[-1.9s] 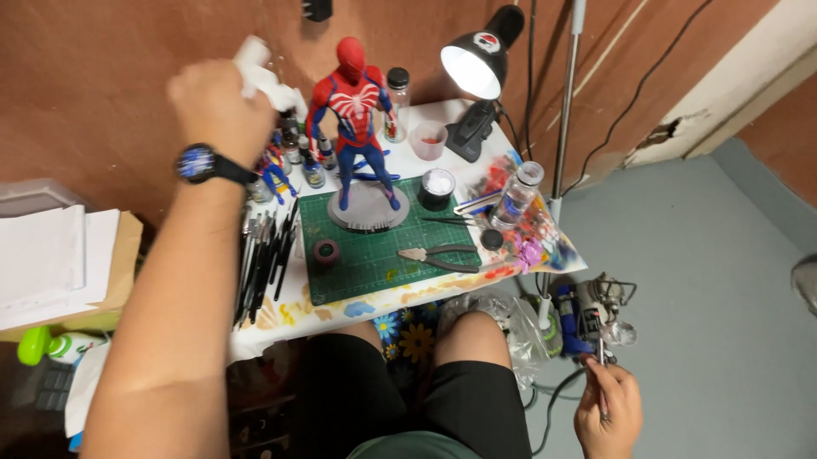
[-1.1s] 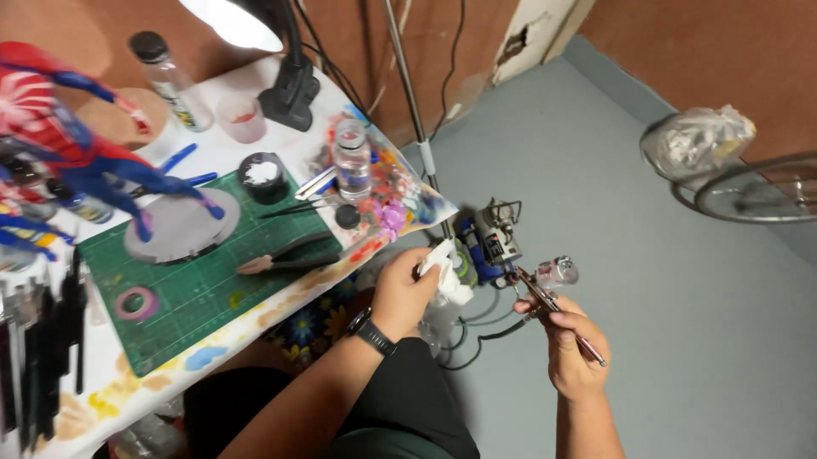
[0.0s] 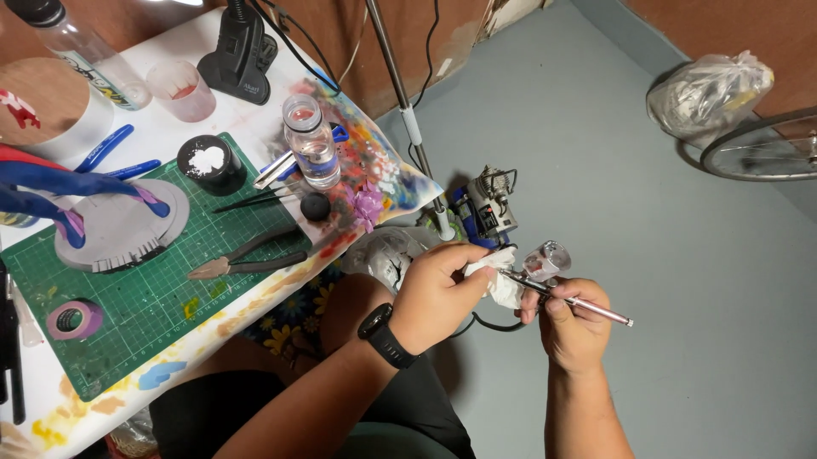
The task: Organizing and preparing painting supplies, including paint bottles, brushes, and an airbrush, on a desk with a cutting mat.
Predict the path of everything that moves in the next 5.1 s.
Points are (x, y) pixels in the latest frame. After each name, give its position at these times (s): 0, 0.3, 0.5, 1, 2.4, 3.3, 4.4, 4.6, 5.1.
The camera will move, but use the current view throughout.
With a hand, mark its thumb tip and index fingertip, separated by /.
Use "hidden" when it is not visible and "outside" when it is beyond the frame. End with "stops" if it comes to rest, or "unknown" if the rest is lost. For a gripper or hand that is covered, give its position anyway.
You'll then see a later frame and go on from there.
crumpled white tissue: (499, 275) (500, 278) (505, 283) (508, 307) (480, 292) (495, 305) (496, 327) (497, 322) (496, 306)
silver airbrush with paint cup: (559, 295) (564, 295) (568, 296) (569, 314) (586, 314) (567, 310) (563, 321) (568, 326) (589, 317)
left hand: (486, 266)/(490, 249) (488, 289)/(502, 259) (488, 302)/(504, 264) (486, 292)/(494, 293) (450, 285)/(460, 287) (475, 291)/(490, 290) (472, 318)/(479, 316) (470, 324)/(467, 316) (473, 295)/(481, 299)
right hand: (552, 302)/(558, 290) (558, 302)/(562, 289) (558, 304)/(565, 294) (550, 321)/(559, 315) (575, 319)/(580, 310) (554, 315)/(559, 296) (550, 328)/(552, 313) (557, 333)/(558, 318) (586, 326)/(586, 310)

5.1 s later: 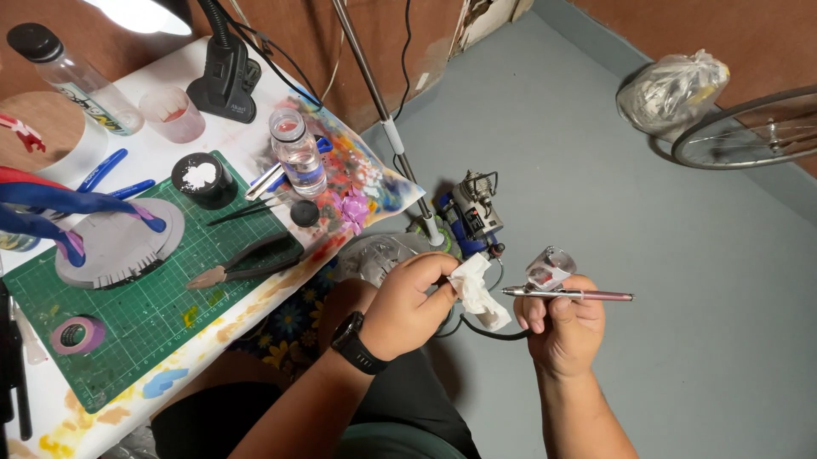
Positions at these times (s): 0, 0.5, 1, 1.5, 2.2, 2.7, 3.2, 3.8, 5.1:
silver airbrush with paint cup: (562, 293) (554, 296) (551, 297) (551, 302) (535, 300) (541, 297) (545, 293) (548, 295) (554, 302)
right hand: (560, 302)/(559, 287) (548, 300)/(546, 285) (542, 299)/(539, 285) (539, 305)/(547, 283) (521, 299)/(525, 282) (526, 297)/(532, 285) (538, 298)/(545, 282) (543, 299)/(547, 276) (543, 307)/(548, 286)

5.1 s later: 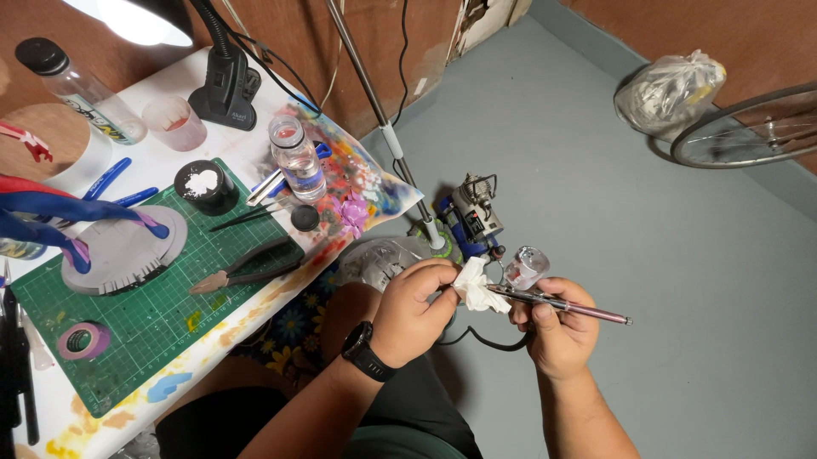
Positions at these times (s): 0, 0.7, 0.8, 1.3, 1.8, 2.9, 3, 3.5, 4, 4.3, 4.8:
crumpled white tissue: (477, 287) (481, 294) (480, 297) (472, 300) (470, 295) (472, 306) (470, 307) (468, 305) (474, 309) stops
silver airbrush with paint cup: (551, 301) (549, 310) (549, 310) (539, 312) (545, 308) (538, 313) (537, 313) (545, 304) stops
left hand: (456, 284)/(463, 282) (457, 294)/(467, 288) (459, 296)/(468, 289) (449, 301)/(450, 298) (445, 292)/(454, 296) (457, 298)/(464, 295) (454, 300)/(460, 295) (452, 297)/(457, 297) (460, 301)/(462, 302) stops
right hand: (541, 306)/(545, 285) (535, 315)/(538, 295) (533, 315)/(535, 296) (528, 317)/(528, 298) (536, 316)/(534, 295) (525, 319)/(524, 298) (524, 320)/(522, 300) (542, 312)/(537, 292) (546, 309)/(543, 289) (545, 308)/(541, 288) (538, 315)/(537, 291)

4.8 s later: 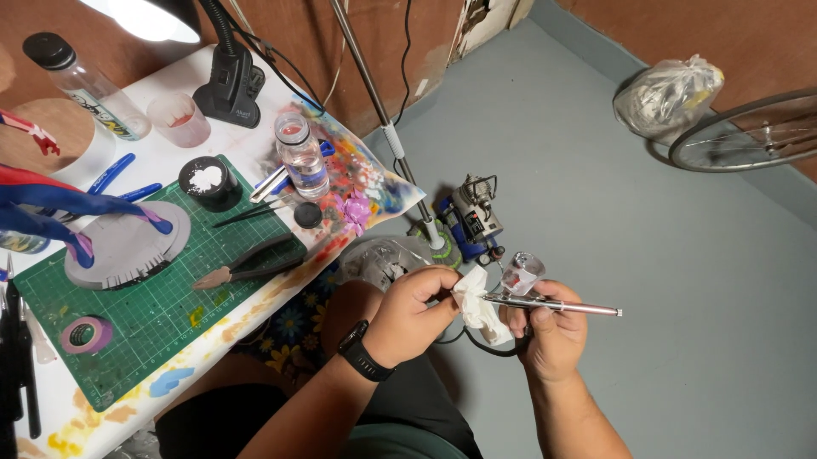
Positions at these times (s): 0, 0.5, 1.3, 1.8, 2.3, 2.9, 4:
crumpled white tissue: (477, 305) (476, 304) (469, 307) (435, 280) (461, 321) (438, 305) (427, 292)
silver airbrush with paint cup: (546, 303) (537, 315) (529, 310) (520, 304) (495, 293) (457, 278) (429, 261)
left hand: (465, 295)/(468, 295) (462, 294)/(466, 295) (452, 292)/(455, 298) (422, 276)/(424, 271) (470, 282)/(470, 294) (447, 260)/(452, 262) (425, 258)/(433, 261)
right hand: (540, 313)/(539, 289) (526, 322)/(528, 299) (512, 313)/(516, 302) (512, 309)/(523, 301) (486, 293)/(496, 288) (446, 293)/(458, 271) (441, 276)/(438, 284)

